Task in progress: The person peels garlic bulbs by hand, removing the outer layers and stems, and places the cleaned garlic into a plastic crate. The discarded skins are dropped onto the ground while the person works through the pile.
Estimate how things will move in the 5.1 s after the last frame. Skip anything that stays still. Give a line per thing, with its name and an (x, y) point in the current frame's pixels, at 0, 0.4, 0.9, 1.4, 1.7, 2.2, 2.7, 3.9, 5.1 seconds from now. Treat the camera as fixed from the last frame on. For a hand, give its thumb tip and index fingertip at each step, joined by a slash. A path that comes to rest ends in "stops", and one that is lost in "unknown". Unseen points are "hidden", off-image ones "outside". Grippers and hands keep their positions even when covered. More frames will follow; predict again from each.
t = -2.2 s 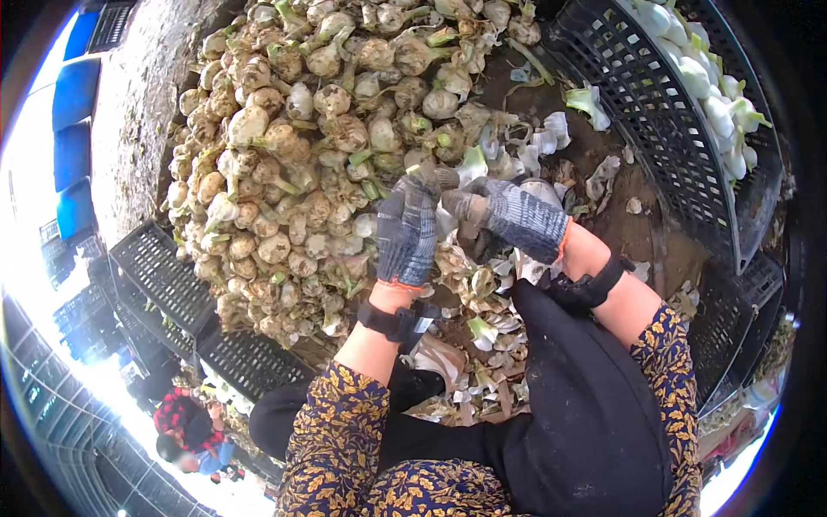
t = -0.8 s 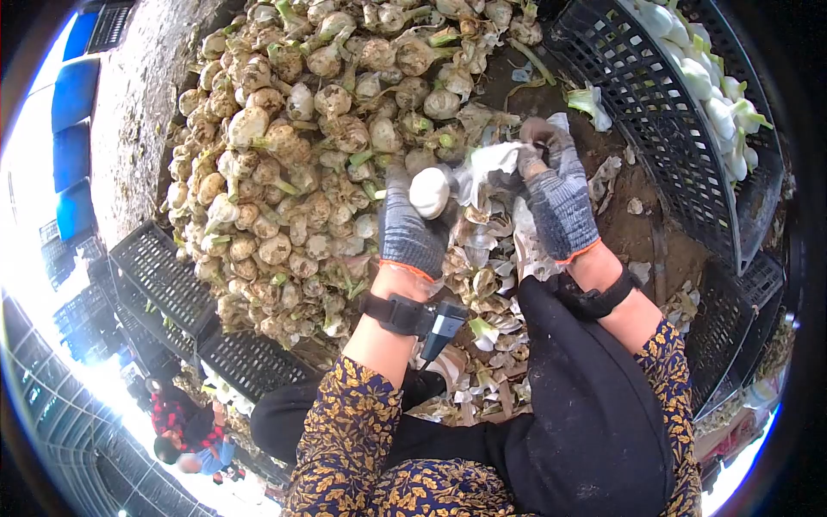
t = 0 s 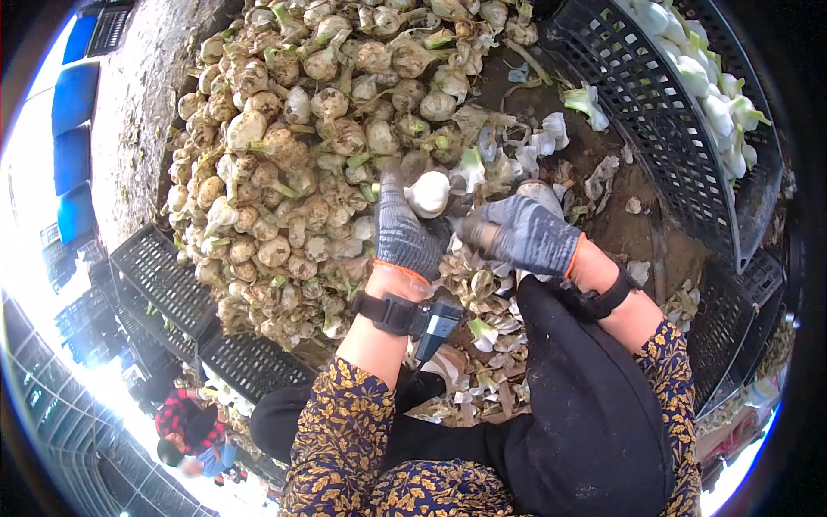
garlic bulb: (428, 193) (451, 190) (456, 181) outside outside hidden hidden hidden hidden
garlic bulb: (443, 141) (443, 141) (443, 141) (446, 140) (447, 140) (450, 140) hidden (470, 211) (457, 209)
left hand: (386, 165)/(423, 163) (416, 164)/(434, 172) (407, 160)/(447, 171) outside (379, 136)/(408, 131) (457, 157)/(430, 131) (467, 166)/(456, 155) (442, 187)/(471, 201) (443, 185)/(460, 188)
right hand: (471, 235)/(470, 233) (463, 189)/(462, 193) (480, 193)/(471, 185) (532, 151)/(530, 134) (516, 130)/(509, 101) (485, 284)/(499, 267) (473, 181)/(474, 157) (493, 205)/(497, 200) (498, 205)/(489, 196)

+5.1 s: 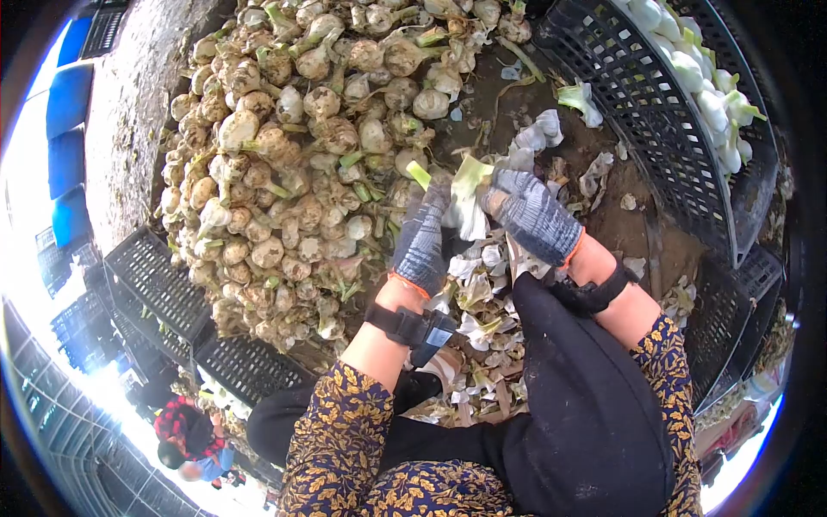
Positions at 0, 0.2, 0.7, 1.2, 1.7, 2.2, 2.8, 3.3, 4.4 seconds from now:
garlic bulb: (451, 207) (430, 195) (446, 211) (449, 209) (441, 203) (435, 199) (437, 197) (437, 198) (445, 193)
left hand: (437, 183)/(454, 186) (405, 177)/(423, 178) (425, 178)/(431, 169) (433, 179)/(441, 174) (415, 172)/(424, 170) (395, 171)/(421, 174) (387, 167)/(422, 174) (386, 170)/(422, 174) (416, 159)/(444, 161)
right hand: (493, 202)/(483, 193) (529, 154)/(519, 160) (457, 195)/(465, 198) (471, 201)/(470, 199) (464, 218)/(472, 204) (473, 206)/(471, 190) (462, 205)/(449, 198) (462, 201)/(456, 194) (472, 199)/(465, 194)

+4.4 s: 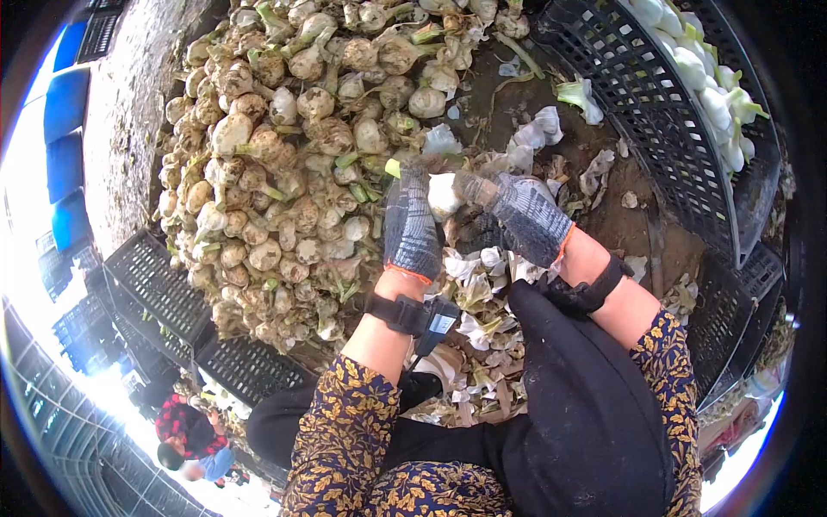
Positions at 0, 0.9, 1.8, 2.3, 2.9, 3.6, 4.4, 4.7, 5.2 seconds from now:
garlic bulb: (442, 194) (427, 188) (447, 184) (453, 187) outside hidden hidden hidden hidden
garlic bulb: hidden hidden hidden hidden hidden (387, 186) (407, 193) (410, 201) (413, 197)
left hand: (411, 161)/(441, 162) (386, 164)/(417, 164) (410, 162)/(437, 164) (419, 156)/(435, 158) (497, 152)/(501, 140) (353, 164)/(369, 149) (398, 200)/(381, 178) (383, 171)/(408, 176) (411, 189)/(418, 179)
right hand: (470, 200)/(463, 194) (502, 172)/(496, 172) (464, 193)/(467, 181) (487, 193)/(491, 181) (492, 151)/(490, 118) (419, 162)/(400, 143) (432, 198)/(428, 190) (436, 193)/(444, 186) (454, 192)/(449, 185)

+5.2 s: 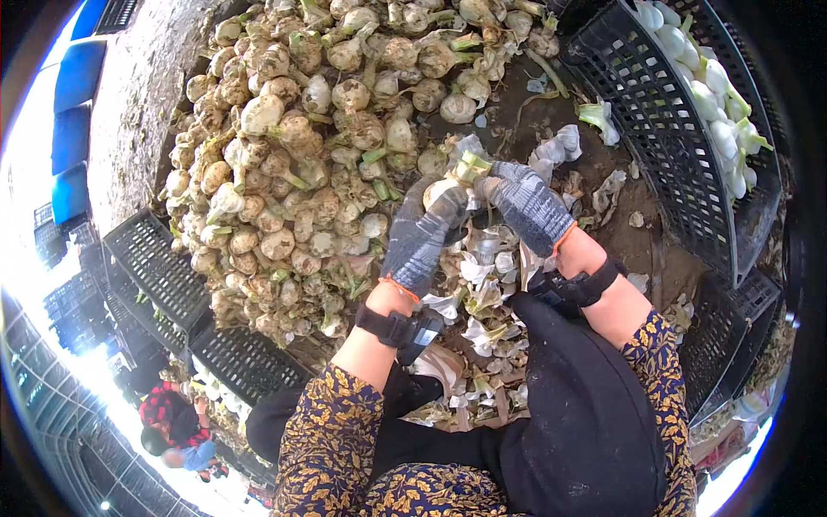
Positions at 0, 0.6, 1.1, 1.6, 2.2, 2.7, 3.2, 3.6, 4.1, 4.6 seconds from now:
garlic bulb: (445, 196) (457, 204) (460, 195) (440, 183) (439, 214) (461, 225) (453, 197) (442, 202) (456, 205) (449, 198)
left hand: (446, 188)/(450, 180) (439, 194)/(462, 183) (434, 188)/(463, 188) (414, 165)/(436, 165) (404, 174)/(430, 177) (444, 187)/(457, 188) (424, 175)/(439, 181) (406, 176)/(419, 167) (433, 180)/(435, 165) (413, 168)/(427, 168)
right hand: (484, 196)/(479, 189) (492, 210)/(476, 198) (503, 184)/(489, 181) (528, 155)/(512, 150) (480, 209)/(476, 194) (474, 227)/(478, 210) (493, 200)/(498, 177) (491, 204)/(484, 189) (470, 201)/(478, 209) (486, 199)/(485, 188)

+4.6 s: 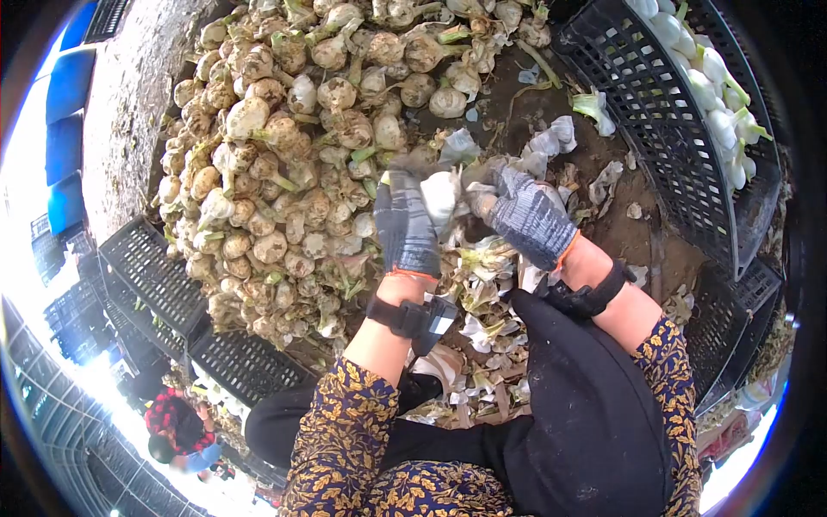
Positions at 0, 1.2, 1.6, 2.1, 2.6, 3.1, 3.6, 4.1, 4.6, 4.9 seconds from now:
garlic bulb: (439, 196) (452, 142) (691, 21) hidden hidden hidden hidden hidden hidden hidden
garlic bulb with long green stem: hidden hidden hidden (477, 78) (490, 157) (411, 252) (251, 496) (232, 491) (260, 429) (229, 407)
left hand: (401, 167)/(416, 166) (408, 102)/(440, 117) (444, 10)/(457, 24) (480, 113)/(451, 79) (512, 188)/(490, 130) (435, 277)/(392, 218) (200, 492)/(202, 437) (206, 502)/(201, 478) (212, 431)/(232, 411) (203, 402)/(220, 399)
right hand: (478, 197)/(476, 185) (484, 243)/(493, 230) (518, 189)/(521, 171) (521, 195)/(528, 188) (513, 143)/(495, 152) (450, 246)/(429, 233) outside/(263, 508) (244, 499)/(235, 486) (258, 429)/(269, 413) (265, 392)/(279, 371)

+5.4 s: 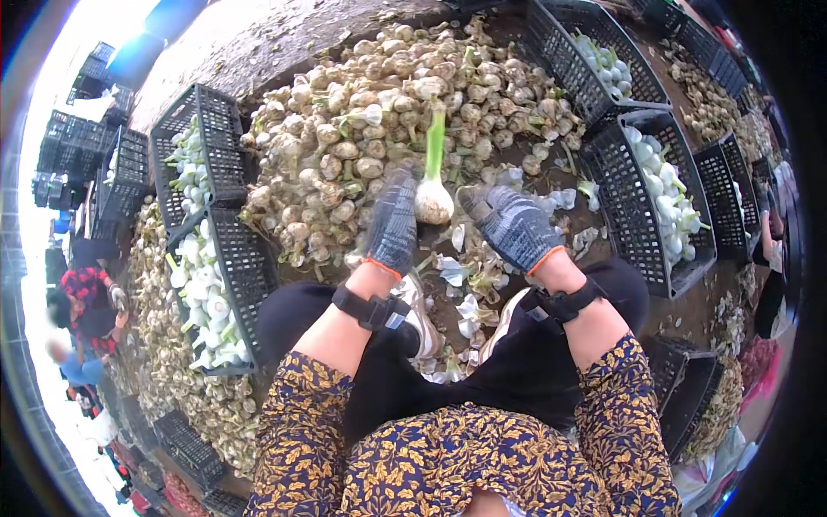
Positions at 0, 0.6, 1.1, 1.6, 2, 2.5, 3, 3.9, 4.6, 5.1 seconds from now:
garlic bulb with long green stem: (433, 202) (483, 209) (487, 210) (490, 201) (483, 200) (500, 202) (488, 197) (452, 206) (485, 231) (484, 207)
left hand: (403, 170)/(423, 176) (477, 193)/(468, 173) (480, 193)/(479, 178) (509, 200)/(493, 182) (493, 190)/(488, 191) (512, 195)/(511, 181) (476, 171)/(492, 178) (424, 162)/(445, 180) (488, 199)/(489, 189) (485, 188)/(479, 189)
right hand: (472, 214)/(476, 205) (498, 194)/(489, 201) (506, 220)/(494, 208) (516, 205)/(514, 201) (521, 197)/(517, 186) (518, 216)/(513, 200) (534, 185)/(516, 180) (498, 239)/(496, 226) (502, 229)/(498, 231) (529, 215)/(515, 206)

